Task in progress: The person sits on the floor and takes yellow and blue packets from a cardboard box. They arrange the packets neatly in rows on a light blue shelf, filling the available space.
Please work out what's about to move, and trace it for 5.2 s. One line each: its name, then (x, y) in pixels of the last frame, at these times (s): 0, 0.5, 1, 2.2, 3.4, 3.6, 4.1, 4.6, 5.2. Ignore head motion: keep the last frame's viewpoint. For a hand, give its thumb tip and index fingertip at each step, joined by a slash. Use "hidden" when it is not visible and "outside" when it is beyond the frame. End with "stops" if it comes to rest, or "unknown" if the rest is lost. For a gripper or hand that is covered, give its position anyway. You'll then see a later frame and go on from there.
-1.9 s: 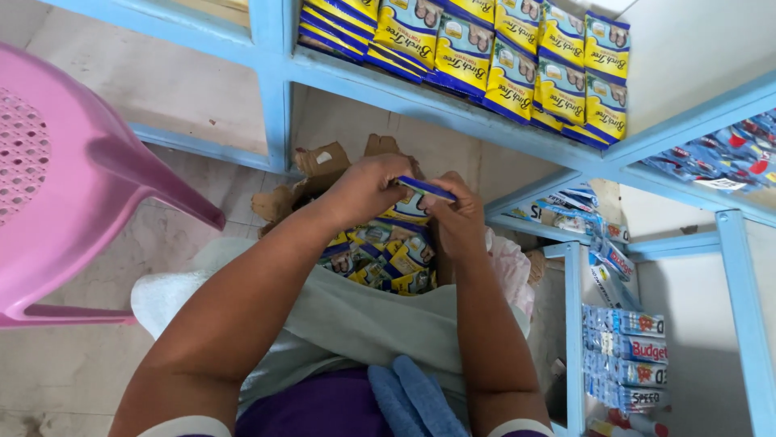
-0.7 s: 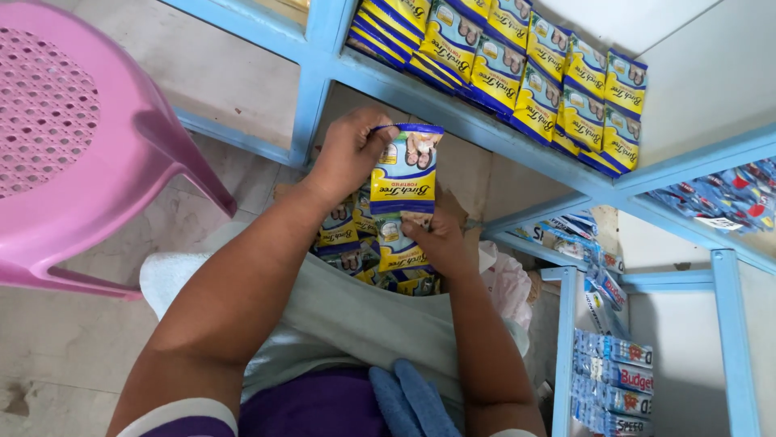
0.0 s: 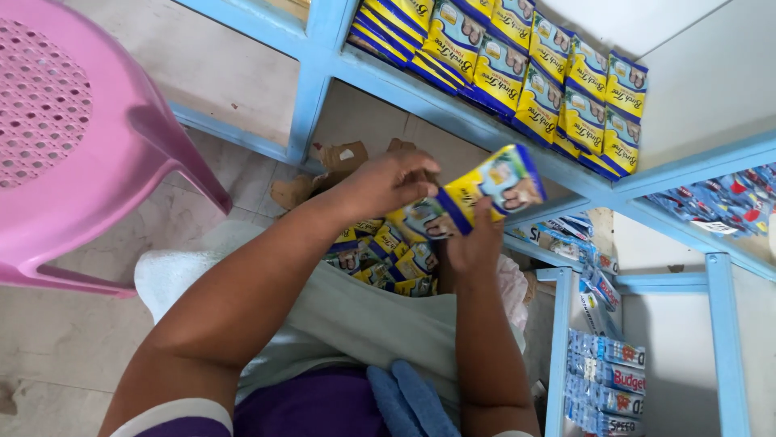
yellow and blue Birch Tree twin packet: (458, 209) (485, 207) (483, 182) (560, 83) (534, 23) (532, 30) (519, 29) (504, 90) (504, 90)
left hand: (432, 193)/(435, 175) (443, 210)/(440, 204) (432, 206)/(432, 192) (464, 139)/(484, 109) (487, 83)/(496, 62) (491, 85)/(499, 65) (470, 104)/(492, 83) (396, 168)/(405, 159) (414, 230)/(426, 224)
right hand: (477, 200)/(478, 188) (526, 206)/(515, 188) (503, 208)/(497, 189) (571, 100)/(571, 96) (546, 27)/(554, 15) (533, 11)/outside (492, 18)/outside unknown

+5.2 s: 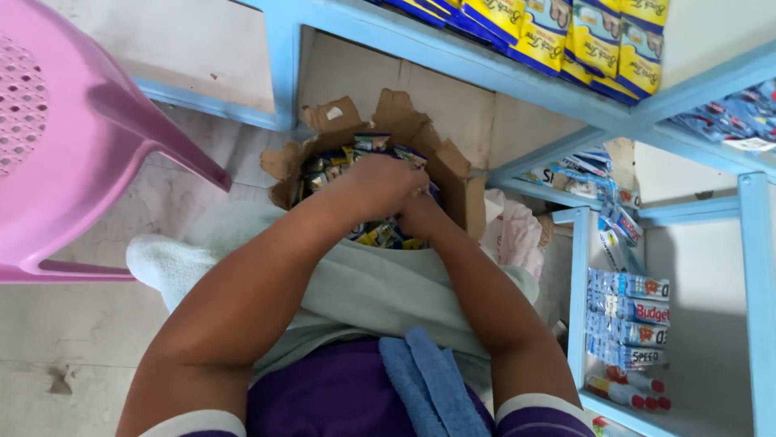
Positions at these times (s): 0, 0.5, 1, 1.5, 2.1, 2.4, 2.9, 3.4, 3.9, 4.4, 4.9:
yellow and blue Birch Tree twin packet: hidden hidden (416, 197) (443, 168) (433, 189) (435, 192) (429, 199) (434, 198) (418, 181) (472, 165) (493, 159)
left hand: (409, 192)/(421, 183) (415, 201)/(424, 194) (401, 168)/(408, 156) (416, 144)/(421, 105) (426, 163)/(436, 139) (429, 165)/(431, 158) (430, 171)/(428, 163) (436, 166)/(437, 160) (422, 146)/(423, 140) (435, 186)/(434, 169) (436, 185)/(436, 170)
right hand: (404, 218)/(395, 212) (410, 225)/(399, 218) (434, 201)/(434, 192) (473, 195)/(484, 188) (446, 171)/(436, 165) (459, 164)/(443, 167) (449, 169)/(439, 164) (457, 168)/(449, 158) (416, 183)/(414, 169) (498, 156)/(501, 144) (524, 154)/(525, 138)

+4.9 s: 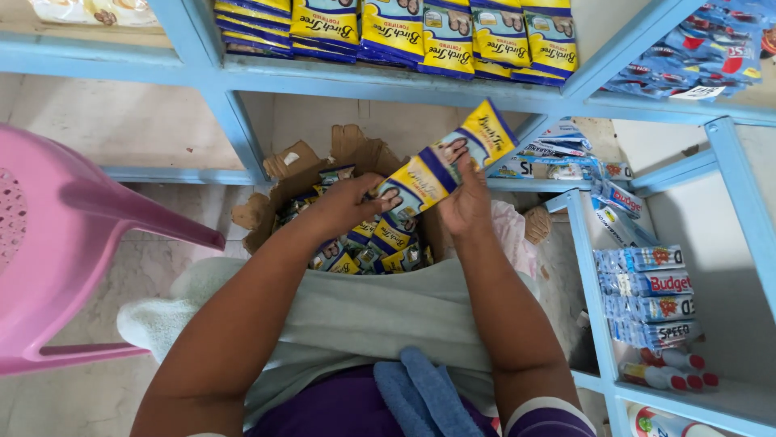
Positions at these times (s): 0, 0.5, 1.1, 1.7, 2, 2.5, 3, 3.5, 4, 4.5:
yellow and blue Birch Tree twin packet: (439, 170) (441, 169) (434, 161) (393, 199) (384, 187) (437, 160) (458, 80) outside outside outside
left hand: (390, 205)/(390, 191) (387, 197)/(386, 191) (373, 173)/(371, 169) (364, 192)/(367, 186) (370, 182)/(379, 163) (381, 194)/(383, 174) (411, 132)/(413, 118) (437, 62)/(438, 38) (431, 67)/(433, 46) (412, 52)/(417, 41)
right hand: (466, 159)/(464, 144) (468, 159)/(466, 144) (477, 152)/(469, 137) (403, 196)/(407, 161) (392, 190)/(387, 179) (472, 142)/(469, 127) (493, 60)/(497, 67) outside (461, 18)/outside (463, 67)/(455, 19)

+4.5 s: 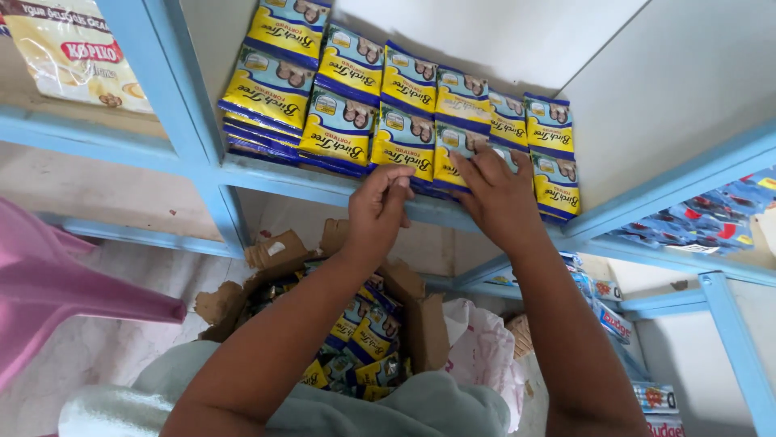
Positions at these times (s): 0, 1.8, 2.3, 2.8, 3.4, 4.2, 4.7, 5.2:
yellow and blue Birch Tree twin packet: hidden hidden hidden (313, 326) (361, 273) (363, 300) (356, 308) (356, 315)
left hand: (406, 183)/(414, 173) (344, 290)/(354, 283) (314, 288)/(322, 285) (310, 299)/(315, 285) (353, 282)/(357, 238) (354, 285)/(360, 272) (358, 274)/(364, 269) (361, 278)/(362, 282)
right hand: (457, 200)/(453, 159) outside (335, 362)/(298, 340) (335, 326)/(315, 315) (390, 272)/(371, 258) (391, 280)/(420, 245) (382, 291)/(374, 278) (391, 290)/(381, 296)

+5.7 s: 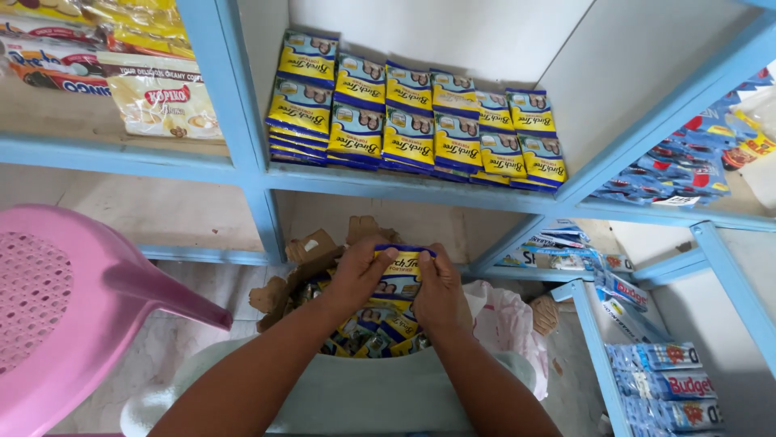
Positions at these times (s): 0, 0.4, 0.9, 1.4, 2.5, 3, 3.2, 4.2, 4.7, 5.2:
yellow and blue Birch Tree twin packet: (395, 282) (395, 281) (350, 268) (341, 266) (350, 279) (383, 238) (364, 245) (402, 145) (361, 106) (356, 111)
left hand: (393, 251)/(392, 258) (390, 251)/(388, 249) (315, 210)/(327, 212) (308, 202)/(319, 211) (335, 214)/(340, 227) (324, 207)/(331, 218) (339, 210)/(342, 218) (371, 211)/(375, 201) (363, 179)/(367, 176) (364, 170)/(375, 170)
right hand: (422, 253)/(416, 265) (422, 254)/(408, 257) (362, 308)/(355, 287) (349, 308)/(346, 295) (355, 318)/(349, 303) (435, 243)/(432, 236) (413, 257)/(406, 251) (454, 107)/(463, 100) (390, 50)/(394, 38) (366, 73)/(365, 58)

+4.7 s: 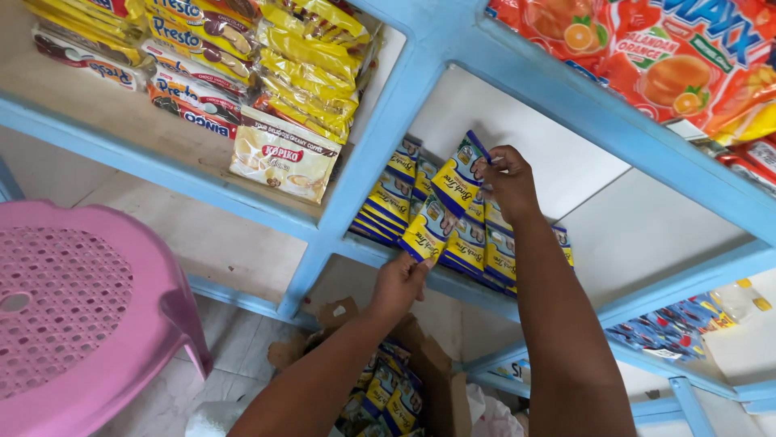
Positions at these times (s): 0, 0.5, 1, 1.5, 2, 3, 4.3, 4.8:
yellow and blue Birch Tree twin packet: (445, 202) (436, 204) (427, 203) (438, 210) (437, 200) (467, 247) stops
left hand: (428, 264)/(430, 261) (432, 256)/(436, 257) (434, 260)/(442, 264) (440, 288)/(438, 292) (433, 326)/(437, 321) (424, 346)/(425, 342) (438, 356)/(442, 341) (453, 354)/(451, 345)
right hand: (481, 165)/(486, 157) (446, 174)/(447, 162) (408, 167)/(415, 158) (419, 165)/(425, 161) (423, 161)/(430, 151) (418, 391)/(416, 383) (452, 367)/(453, 364) (460, 352)/(460, 346)

